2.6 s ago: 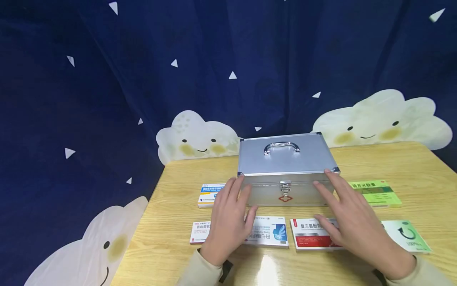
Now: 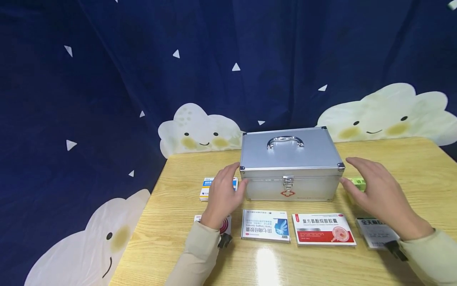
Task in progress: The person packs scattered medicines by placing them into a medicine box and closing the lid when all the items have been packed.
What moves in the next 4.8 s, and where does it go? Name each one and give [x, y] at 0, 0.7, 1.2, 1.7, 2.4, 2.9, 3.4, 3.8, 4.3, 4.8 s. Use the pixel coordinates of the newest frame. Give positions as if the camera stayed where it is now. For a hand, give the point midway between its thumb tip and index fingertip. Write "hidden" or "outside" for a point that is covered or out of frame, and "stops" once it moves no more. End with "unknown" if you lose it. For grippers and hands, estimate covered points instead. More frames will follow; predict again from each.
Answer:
right hand: [346, 170] [342, 169] [340, 168] [341, 168] [341, 168] [341, 167] [341, 166] [341, 165] [341, 163] [342, 160]

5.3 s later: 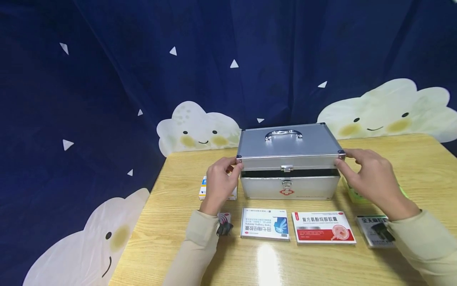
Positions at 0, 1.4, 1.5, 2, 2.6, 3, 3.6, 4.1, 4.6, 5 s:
left hand: [244, 163] [243, 160] [243, 160] [243, 160] [243, 158] [242, 157] [242, 153] [241, 152] [240, 149] [240, 147]
right hand: [342, 156] [340, 154] [340, 154] [340, 153] [340, 151] [341, 150] [340, 148] [341, 145] [341, 142] [342, 140]

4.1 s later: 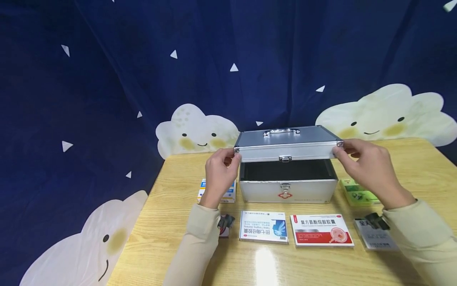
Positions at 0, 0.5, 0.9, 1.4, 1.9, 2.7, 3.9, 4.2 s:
left hand: [240, 154] [239, 151] [239, 149] [239, 147] [239, 145] [238, 142] stops
right hand: [339, 148] [339, 144] [339, 143] [340, 141] [339, 140] [339, 137] [338, 131] [339, 130]

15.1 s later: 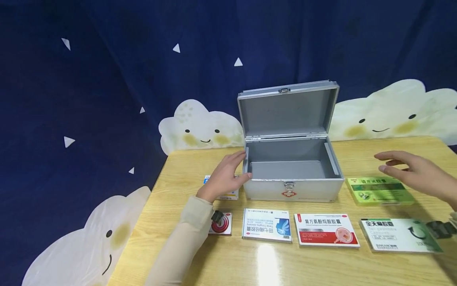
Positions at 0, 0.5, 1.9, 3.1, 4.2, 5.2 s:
right hand: [377, 161] [381, 163] [378, 168] [359, 189] [361, 192] [362, 193]

